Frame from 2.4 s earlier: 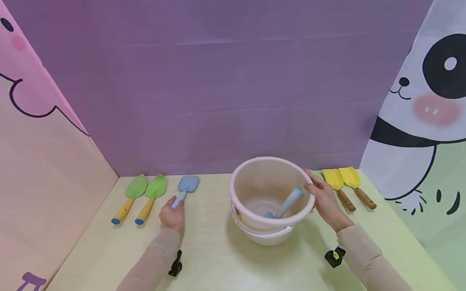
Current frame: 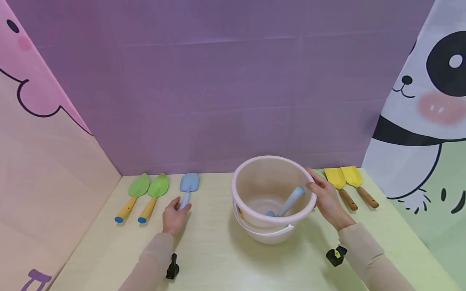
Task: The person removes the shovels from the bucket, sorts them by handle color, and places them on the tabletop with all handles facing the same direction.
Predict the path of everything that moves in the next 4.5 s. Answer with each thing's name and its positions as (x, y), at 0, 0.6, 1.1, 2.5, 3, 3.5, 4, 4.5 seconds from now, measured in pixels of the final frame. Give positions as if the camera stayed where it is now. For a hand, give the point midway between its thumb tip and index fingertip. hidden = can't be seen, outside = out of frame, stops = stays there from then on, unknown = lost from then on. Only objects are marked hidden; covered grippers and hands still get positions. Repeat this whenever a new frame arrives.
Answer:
left hand: (179, 199) (186, 176) (210, 170) (278, 200) (283, 194) (289, 196) (292, 209) (283, 194)

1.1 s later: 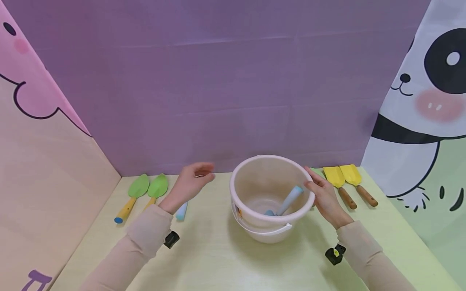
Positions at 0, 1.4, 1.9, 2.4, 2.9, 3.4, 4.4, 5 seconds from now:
light blue shovel with pointed blade: (284, 205) (284, 205) (284, 205) (284, 205) (285, 209) (281, 203) (264, 193) (258, 193)
left hand: (209, 170) (276, 200) (282, 193) (287, 195) (290, 208) (281, 194) (263, 180) (260, 182)

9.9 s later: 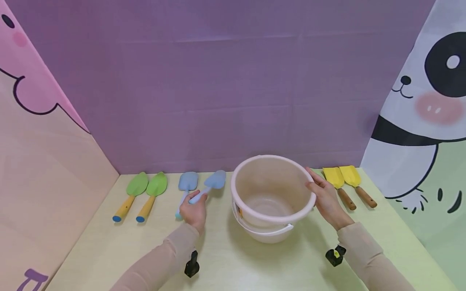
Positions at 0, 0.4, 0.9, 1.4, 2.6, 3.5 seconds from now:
left hand: (197, 191) (197, 193) (194, 195) (194, 196) (196, 202) (197, 202)

